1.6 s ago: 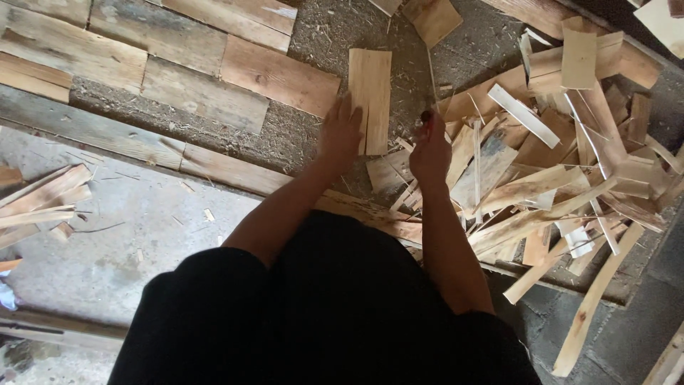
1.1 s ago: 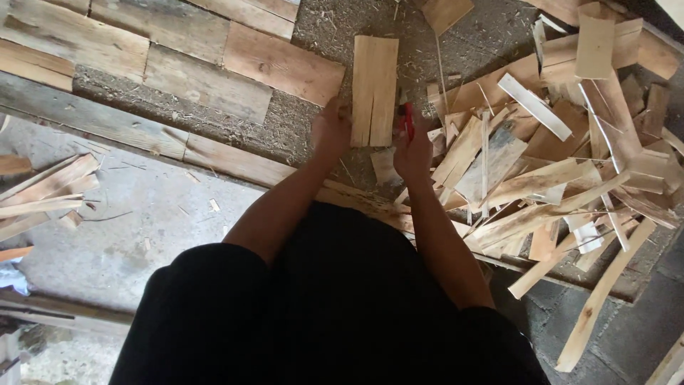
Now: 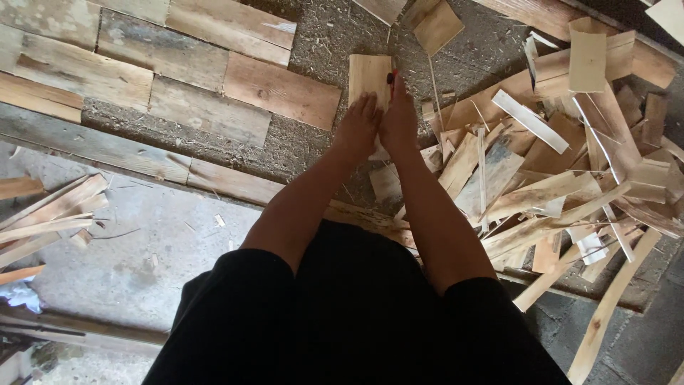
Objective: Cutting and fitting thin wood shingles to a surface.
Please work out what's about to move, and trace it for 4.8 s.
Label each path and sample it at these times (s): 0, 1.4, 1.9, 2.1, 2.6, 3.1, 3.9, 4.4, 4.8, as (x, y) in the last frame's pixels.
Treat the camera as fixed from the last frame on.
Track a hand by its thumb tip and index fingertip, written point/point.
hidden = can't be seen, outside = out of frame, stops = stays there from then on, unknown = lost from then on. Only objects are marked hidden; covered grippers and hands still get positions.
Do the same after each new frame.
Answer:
red utility knife: (392, 81) (392, 77) (392, 77) (392, 79) (392, 89) (393, 104) (391, 120) (389, 135) (389, 142)
right hand: (389, 106)/(399, 72) (382, 106)/(399, 72) (392, 106)/(396, 66) (390, 102)/(396, 70) (395, 122)/(399, 83) (396, 133)/(398, 99) (394, 146)/(394, 116) (391, 165)/(394, 131) (393, 173)/(394, 140)

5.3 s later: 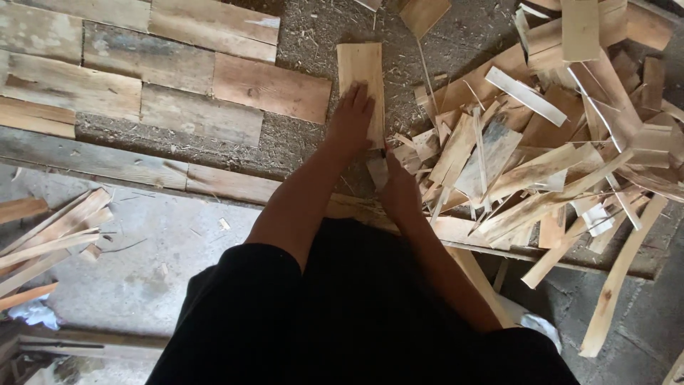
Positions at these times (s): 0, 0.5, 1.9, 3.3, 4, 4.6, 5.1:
red utility knife: (385, 153) (382, 161) (387, 81) (382, 80) (394, 97) (383, 69) (384, 70)
right hand: (386, 180)/(389, 145) (385, 185)/(385, 160) (387, 100)/(392, 66) (385, 110)/(388, 71) (392, 116)/(398, 80) (386, 89)/(389, 54) (385, 95)/(387, 60)

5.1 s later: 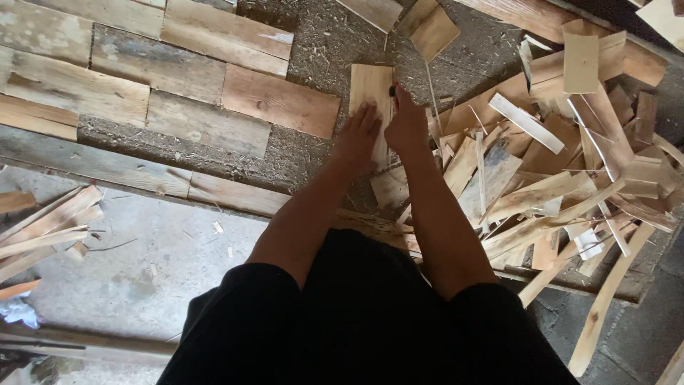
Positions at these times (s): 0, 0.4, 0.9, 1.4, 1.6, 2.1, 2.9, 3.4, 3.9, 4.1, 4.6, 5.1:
red utility knife: (394, 93) (392, 119) (402, 127) (390, 111) (389, 112) (392, 121) (390, 154) (390, 180) (401, 170) (421, 159) (393, 141) (406, 138)
left hand: (375, 165)/(379, 115) (377, 166)/(379, 117) (375, 165)/(378, 119) (378, 161)/(378, 116) (374, 163)/(377, 116) (378, 165)/(381, 117) (379, 165)/(382, 116) (379, 167)/(380, 117) (373, 151)/(381, 117) (339, 138)/(346, 128) (337, 155)/(342, 147) (349, 152)/(351, 148)
right hand: (394, 117)/(398, 83) (395, 145)/(397, 114) (404, 142)/(410, 108) (391, 133)/(398, 101) (392, 136)/(395, 104) (389, 143)/(396, 112) (393, 176)/(395, 148) (393, 209)/(396, 177) (406, 195)/(406, 161) (409, 196)/(418, 162) (388, 166)/(384, 148) (397, 164)/(392, 144)

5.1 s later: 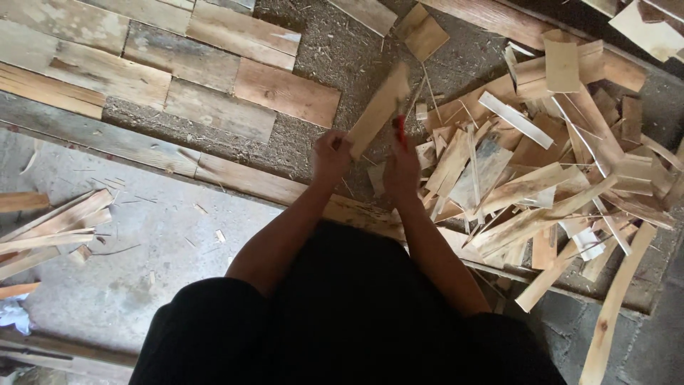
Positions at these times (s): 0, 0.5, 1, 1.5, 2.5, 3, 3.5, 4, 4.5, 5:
light wood shingle with a split: (377, 110) (367, 133) (366, 113) (355, 117) (361, 114) (363, 111) stops
red utility knife: (400, 128) (410, 117) (398, 118) (401, 119) (382, 91) (384, 89) (384, 87) (384, 95) (385, 105) (386, 114)
left hand: (349, 142)/(351, 140) (355, 107)/(355, 98) (342, 151)/(337, 142) (335, 156)/(334, 144) (365, 148)/(369, 119) (364, 158)/(373, 116) (366, 158)/(372, 117) (368, 161)/(374, 118) stops
right hand: (392, 153)/(387, 134) (401, 143)/(403, 134) (382, 132)/(384, 128) (390, 138)/(388, 123) (373, 113)/(389, 83) (375, 113)/(391, 83) (380, 113)/(391, 81) (386, 111)/(388, 87) (386, 129)/(390, 102) (389, 135)/(393, 109)

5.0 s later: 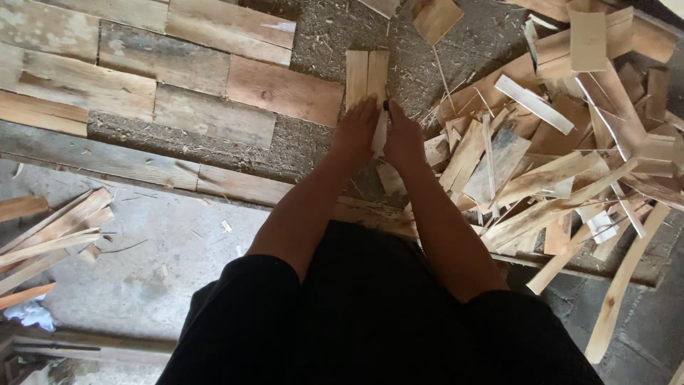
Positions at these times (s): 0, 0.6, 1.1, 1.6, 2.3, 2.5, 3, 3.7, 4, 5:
red utility knife: (387, 105) (386, 117) (386, 130) (386, 147) (385, 165) (384, 170) (391, 181) (410, 133) (429, 119) (404, 122)
left hand: (372, 153)/(376, 104) (372, 152)/(378, 105) (371, 156)/(377, 111) (370, 151)/(377, 112) (373, 152)/(377, 108) (375, 156)/(377, 106) (371, 155)/(376, 106) (341, 148)/(333, 139) (329, 145)/(328, 138) (313, 125)/(312, 127)
right hand: (390, 129)/(394, 99) (389, 140)/(388, 112) (391, 159)/(389, 123) (394, 165)/(390, 136) (393, 188)/(392, 158) (391, 190)/(391, 164) (394, 201)/(396, 171) (410, 160)/(422, 126) (413, 172)/(428, 124) (382, 166)/(399, 141)

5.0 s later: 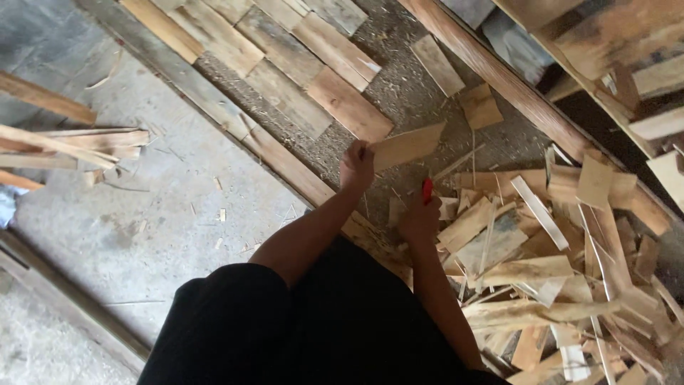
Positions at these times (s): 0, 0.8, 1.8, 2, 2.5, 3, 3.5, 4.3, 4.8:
light wood shingle with a split: (406, 147) (334, 75) (331, 23) (356, 17) outside outside stops
red utility knife: (427, 190) (417, 180) stops
left hand: (373, 147)/(369, 149) (283, 52)/(285, 45) outside outside outside outside outside outside outside
right hand: (407, 207)/(427, 193) (421, 116)/(432, 95) (431, 94)/(450, 75) (406, 64)/(409, 55) (402, 17)/(400, 19) (397, 7)/(396, 11) stops

